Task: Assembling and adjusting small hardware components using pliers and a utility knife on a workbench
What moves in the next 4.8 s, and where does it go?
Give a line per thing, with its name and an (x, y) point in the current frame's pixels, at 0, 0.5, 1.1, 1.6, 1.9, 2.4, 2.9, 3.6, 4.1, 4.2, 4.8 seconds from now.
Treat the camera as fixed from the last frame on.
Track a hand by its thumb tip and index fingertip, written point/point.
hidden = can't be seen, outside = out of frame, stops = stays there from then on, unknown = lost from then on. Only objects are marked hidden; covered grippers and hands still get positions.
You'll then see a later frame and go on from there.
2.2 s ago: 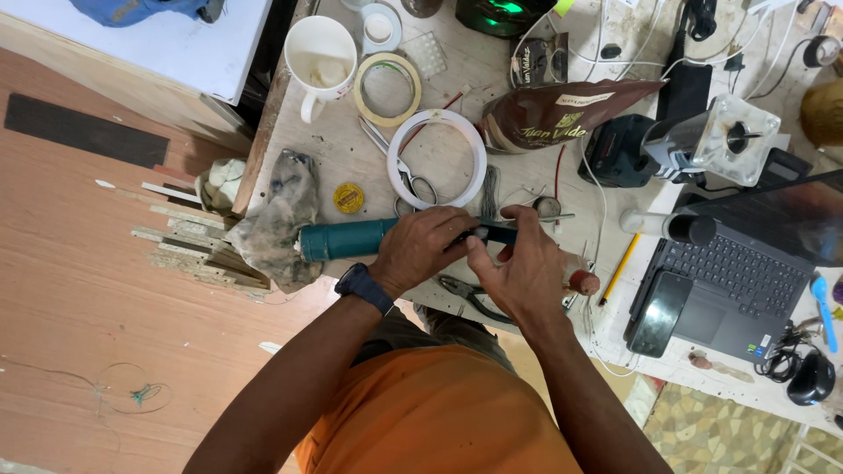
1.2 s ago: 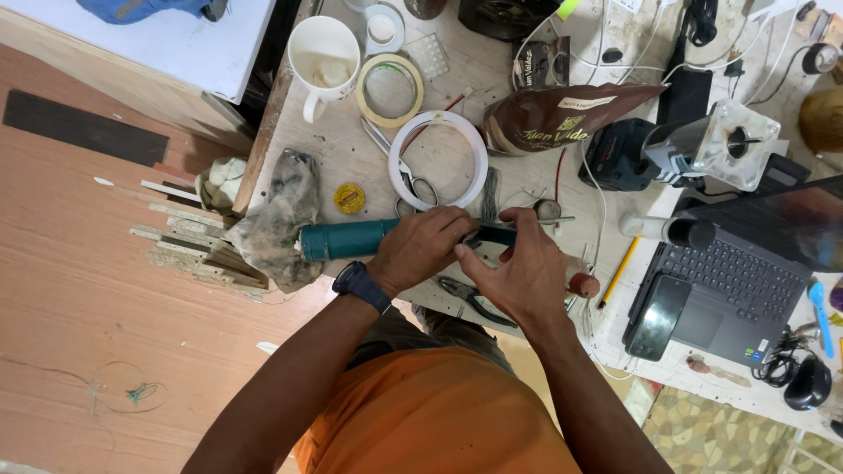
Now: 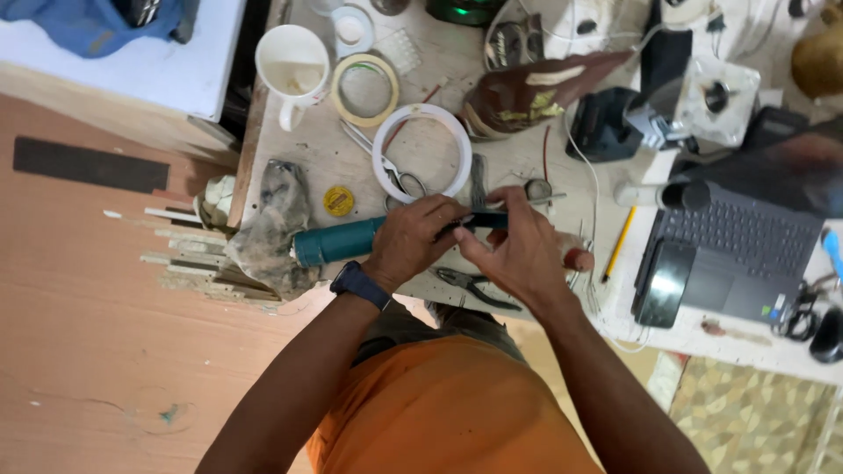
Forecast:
teal cylindrical hand tool with lever handle: (373, 237) (384, 240) (398, 243) (410, 243) (410, 243) (396, 241) (397, 242) (387, 233) (381, 233) stops
small metal pin: hidden hidden hidden (520, 289) (572, 322) (502, 275) (474, 233) (470, 233) hidden hidden hidden
left hand: (462, 229)/(466, 213) (469, 231)/(473, 214) (481, 227)/(482, 211) (486, 229)/(489, 213) (487, 231)/(491, 215) (482, 227)/(488, 212) (479, 228)/(484, 212) (480, 232)/(483, 213) (478, 227)/(480, 209) stops
right hand: (461, 232)/(493, 200) (534, 321)/(533, 316) (483, 245)/(471, 235) (530, 293)/(521, 276) (580, 326)/(576, 311) (508, 286)/(511, 274) (476, 239)/(482, 232) (475, 237)/(479, 231) (472, 237)/(477, 233) (472, 239)/(476, 234) (465, 235)/(467, 234)

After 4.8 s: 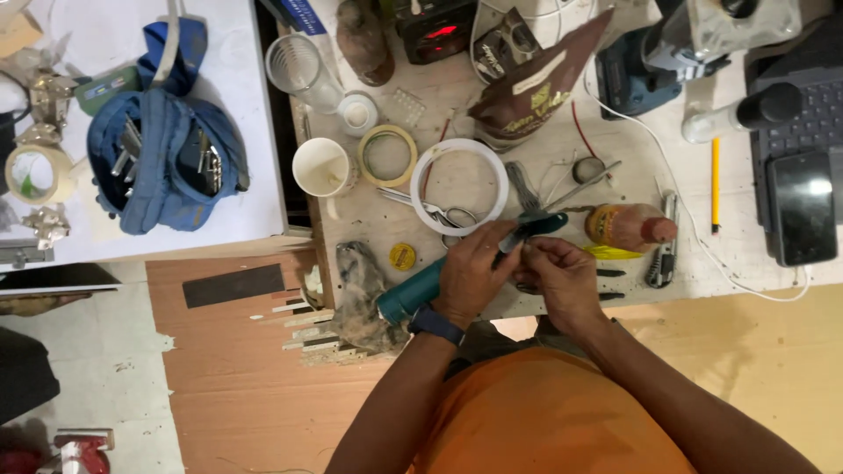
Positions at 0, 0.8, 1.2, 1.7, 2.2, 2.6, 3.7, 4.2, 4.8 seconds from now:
right hand: (525, 247)/(528, 244) (531, 246)/(531, 250) (534, 251)/(534, 257) (538, 245)/(546, 244) (529, 233)/(537, 235) (528, 233)/(541, 219) (536, 235)/(543, 215) (530, 237)/(546, 222) (527, 238)/(541, 223)

